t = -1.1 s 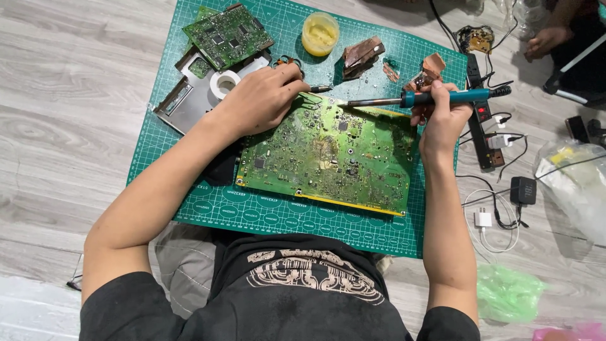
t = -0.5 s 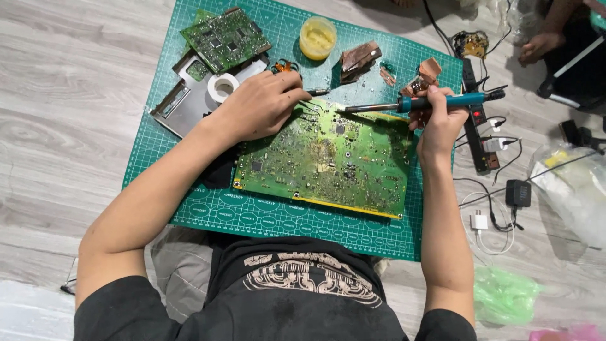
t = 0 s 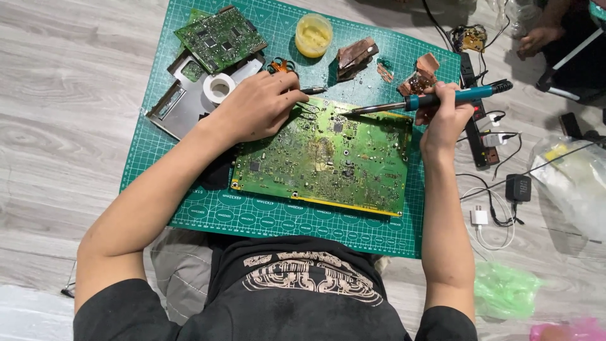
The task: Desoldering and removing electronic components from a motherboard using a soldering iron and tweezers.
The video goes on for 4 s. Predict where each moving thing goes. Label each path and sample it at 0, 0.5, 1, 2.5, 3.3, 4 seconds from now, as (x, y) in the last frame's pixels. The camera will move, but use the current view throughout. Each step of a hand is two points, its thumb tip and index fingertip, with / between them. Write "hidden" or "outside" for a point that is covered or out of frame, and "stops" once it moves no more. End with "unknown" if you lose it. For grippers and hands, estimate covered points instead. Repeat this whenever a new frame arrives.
teal soldering iron: (426, 100) (440, 99) (436, 102) (439, 96) (419, 80) (410, 82)
left hand: (289, 101)/(295, 101) (291, 102)/(297, 103) (291, 103)/(301, 103) (294, 104)/(302, 104) (287, 101)/(294, 97) (201, 266)/(198, 261)
right hand: (444, 84)/(432, 94) (458, 83)/(445, 95) (455, 83)/(441, 95) (461, 79)/(444, 89) (447, 75)/(431, 85) (440, 93)/(425, 96)

